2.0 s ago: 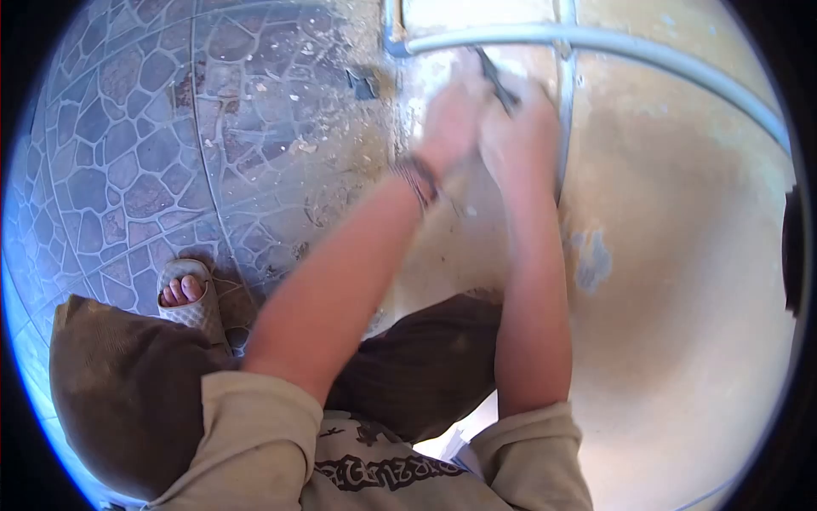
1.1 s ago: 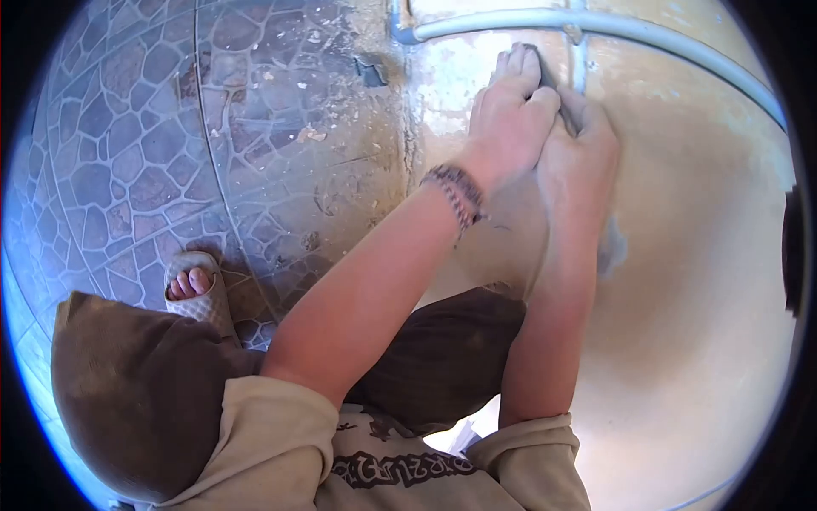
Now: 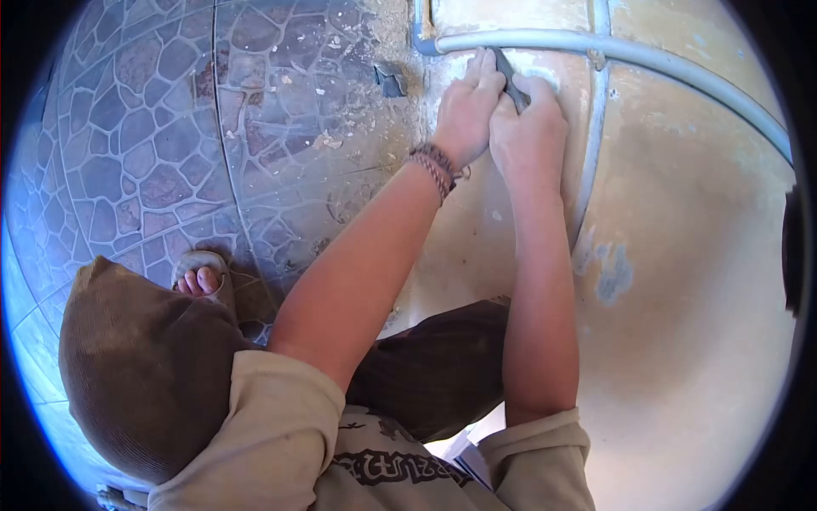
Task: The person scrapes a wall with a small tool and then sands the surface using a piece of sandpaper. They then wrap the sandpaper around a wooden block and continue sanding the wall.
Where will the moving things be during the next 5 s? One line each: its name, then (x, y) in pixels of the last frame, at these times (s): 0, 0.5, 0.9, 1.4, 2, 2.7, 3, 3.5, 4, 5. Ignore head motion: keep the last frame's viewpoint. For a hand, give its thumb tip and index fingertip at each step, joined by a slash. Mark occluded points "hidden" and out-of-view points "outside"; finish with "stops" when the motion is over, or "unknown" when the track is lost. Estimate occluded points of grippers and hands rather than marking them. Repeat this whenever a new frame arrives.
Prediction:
long folded dark sandpaper: (507, 77) (517, 88) (506, 72) (520, 65) (501, 62) (503, 65) (489, 59) (639, 132) (716, 228) (706, 278)
wooden sanding block: hidden hidden hidden (561, 81) (546, 73) (545, 67) (542, 83) (657, 268) (682, 366) (659, 391)
left hand: (505, 84)/(501, 76) (507, 90)/(501, 82) (494, 63)/(484, 55) (504, 68)/(491, 63) (502, 91)/(479, 59) (500, 97)/(479, 56) (435, 91)/(433, 79) outside/(586, 18) (773, 152)/(752, 94) (754, 243)/(754, 184)
right hand: (507, 90)/(518, 88) (513, 95)/(520, 87) (509, 83)/(515, 73) (528, 71)/(546, 69) (516, 66)/(541, 71) (501, 59)/(528, 60) (521, 86)/(547, 85) (622, 220)/(662, 236) (615, 316)/(688, 289) (606, 322)/(697, 305)

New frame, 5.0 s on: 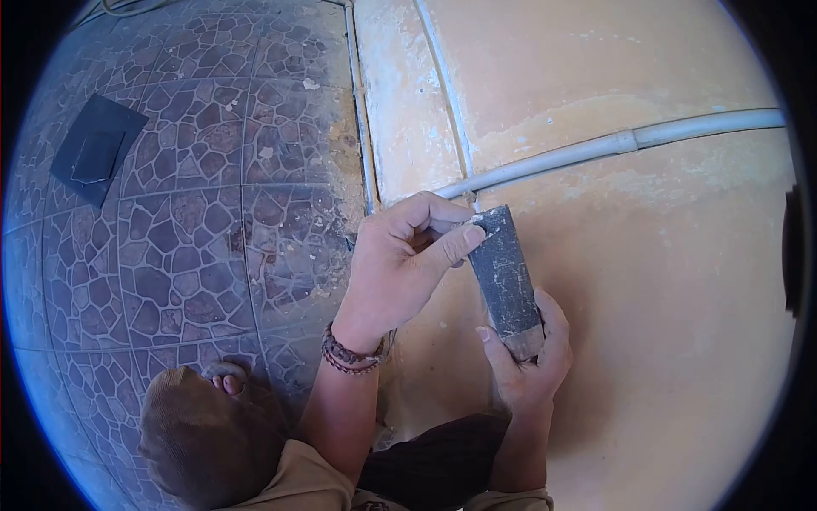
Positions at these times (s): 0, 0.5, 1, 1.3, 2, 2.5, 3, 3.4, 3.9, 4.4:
long folded dark sandpaper: (503, 271) (491, 272) (477, 267) (472, 266) (441, 275) (419, 250) (420, 230) (416, 222) stops
wooden sanding block: (523, 342) (516, 339) (503, 331) (504, 329) (461, 307) (439, 283) (447, 264) (444, 238) (456, 227) (453, 228)
left hand: (475, 237)/(470, 219) (456, 223)/(452, 228) (450, 222)/(447, 226) (440, 219)/(440, 222) (427, 254)/(446, 259) (426, 254)/(403, 242) (431, 236)/(419, 229) (421, 224)/(409, 221) stops
right hand: (487, 332)/(537, 292) (484, 329)/(525, 290) (478, 328)/(510, 281) (477, 326)/(510, 277) (461, 286)/(454, 297) (438, 255)/(428, 277) (443, 234)/(428, 247) (432, 235)/(430, 236) (435, 225)/(432, 226) (435, 226)/(438, 227)

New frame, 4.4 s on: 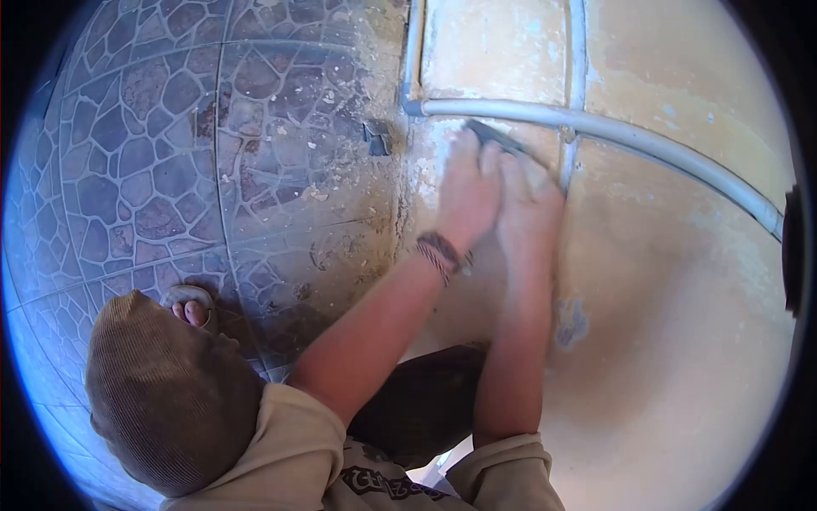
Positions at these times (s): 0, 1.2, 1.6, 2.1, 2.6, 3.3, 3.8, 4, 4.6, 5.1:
long folded dark sandpaper: (490, 137) (554, 157) (555, 172) (538, 161) (481, 135) (462, 127) (447, 124) (457, 127) (467, 125) (454, 122)
wooden sanding block: (531, 167) (604, 209) (605, 223) (591, 206) (526, 157) (501, 142) (486, 137) (503, 135) (517, 135) (491, 136)
left hand: (497, 148)/(473, 136) (562, 183)/(535, 146) (561, 197)/(528, 151) (547, 181)/(518, 156) (494, 143)/(466, 128) (464, 142)/(447, 134) (448, 137)/(434, 135) (465, 137)/(442, 133) (472, 140)/(453, 131) (465, 135)/(451, 126)
right hand: (513, 159)/(510, 157) (589, 191)/(580, 186) (587, 203)/(580, 195) (572, 185)/(563, 186) (504, 148)/(515, 158) (473, 131)/(486, 140) (464, 134)/(477, 140) (474, 126)/(477, 131) (486, 126)/(493, 134) (469, 133)/(484, 138)

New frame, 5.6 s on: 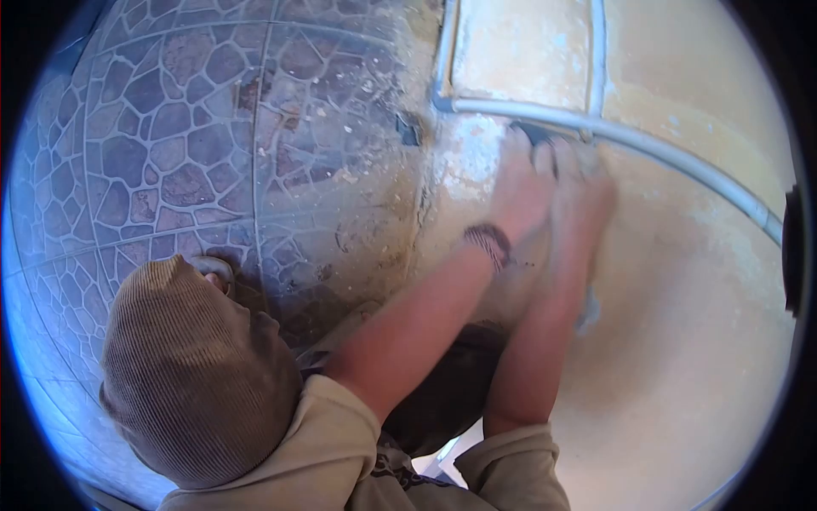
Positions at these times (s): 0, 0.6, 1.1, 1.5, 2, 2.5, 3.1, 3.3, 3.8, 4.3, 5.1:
long folded dark sandpaper: (534, 134) (524, 130) (499, 140) (520, 154) (524, 129) (516, 190) (497, 169) (488, 170) (482, 152) (488, 137) (497, 142)
wooden sanding block: (581, 155) (576, 150) (543, 166) (547, 180) (562, 155) hidden hidden hidden hidden hidden hidden
left hand: (542, 146)/(516, 131) (526, 140)/(502, 126) (530, 140)/(474, 133) (559, 163)/(488, 143) (563, 129)/(489, 118) (537, 201)/(494, 156) (506, 191)/(486, 150) (502, 198)/(487, 161) (484, 175)/(473, 150) (490, 153)/(475, 137) (498, 158)/(483, 152)
right hand: (540, 140)/(545, 146) (540, 133)/(543, 142) (546, 192)/(554, 194) (580, 243)/(583, 230) (584, 263)/(588, 250) (584, 307)/(590, 288) (571, 295)/(579, 273) (565, 289)/(571, 268) (555, 298)/(561, 276) (550, 300)/(557, 277) (548, 312)/(557, 286)

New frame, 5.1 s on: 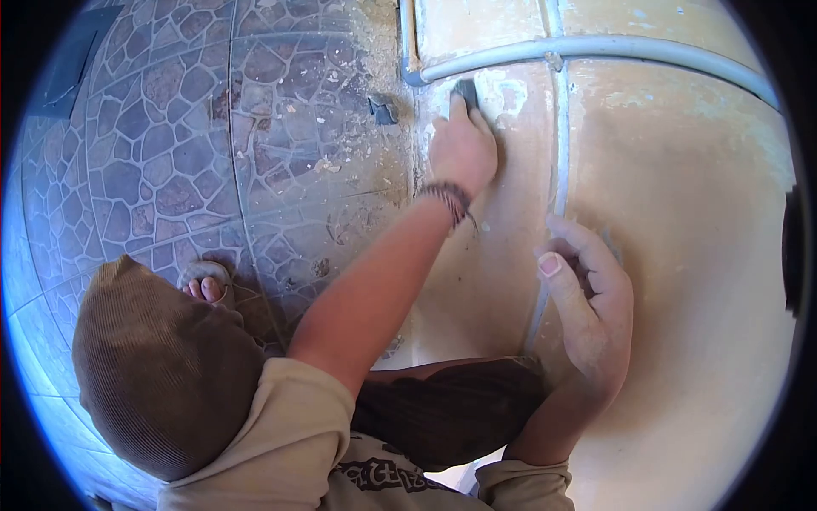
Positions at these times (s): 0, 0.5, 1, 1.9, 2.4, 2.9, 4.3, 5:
long folded dark sandpaper: (466, 96) (469, 88) (496, 95) (456, 89) (461, 90) (448, 89) (305, 71) (364, 138)
wooden sanding block: hidden hidden hidden hidden hidden hidden (413, 167) (438, 241)
left hand: (469, 110)/(457, 112) (479, 108)/(464, 98) (500, 116)/(483, 99) (472, 103)/(455, 90) (465, 101)/(452, 90) (460, 98)/(444, 91) (315, 75)/(309, 70) (378, 133)/(369, 129)
right hand: (544, 258)/(553, 226) (537, 254)/(545, 224) (536, 252)/(544, 220) (532, 259)/(542, 222) (526, 261)/(536, 226) (517, 262)/(530, 224) (438, 244)/(453, 219) (439, 280)/(445, 276)

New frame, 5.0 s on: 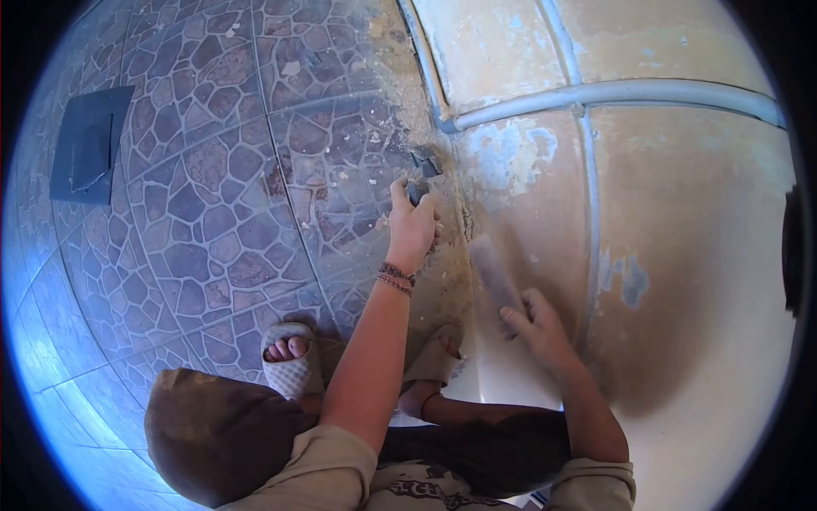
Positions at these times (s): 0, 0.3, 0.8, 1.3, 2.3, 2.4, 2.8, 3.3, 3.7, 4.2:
long folded dark sandpaper: (416, 193) (398, 193) (384, 193) (366, 206) stops
wooden sanding block: (498, 281) (435, 283) (423, 245) stops
small worn sandpaper scrap: (426, 162) (426, 162) (430, 165) (474, 202) (493, 141) (493, 140) (494, 136) (503, 136) (470, 139) (504, 128)
left hand: (432, 193)/(422, 187) (411, 180)/(410, 176) (403, 188)/(383, 173) (484, 206)/(468, 183) (493, 150)/(489, 138) (492, 149)/(489, 134) (488, 147)/(490, 131) (504, 150)/(502, 135) (468, 148)/(466, 140) (497, 138)/(499, 130)
right hand: (503, 314)/(506, 307) (438, 301)/(447, 285) (427, 170)/(439, 153) (479, 237)/(493, 211) (466, 350)/(470, 334) (410, 388)/(411, 381) (388, 404)/(390, 398) (383, 410)/(387, 401) (388, 406)/(394, 401) (667, 310)/(677, 312)

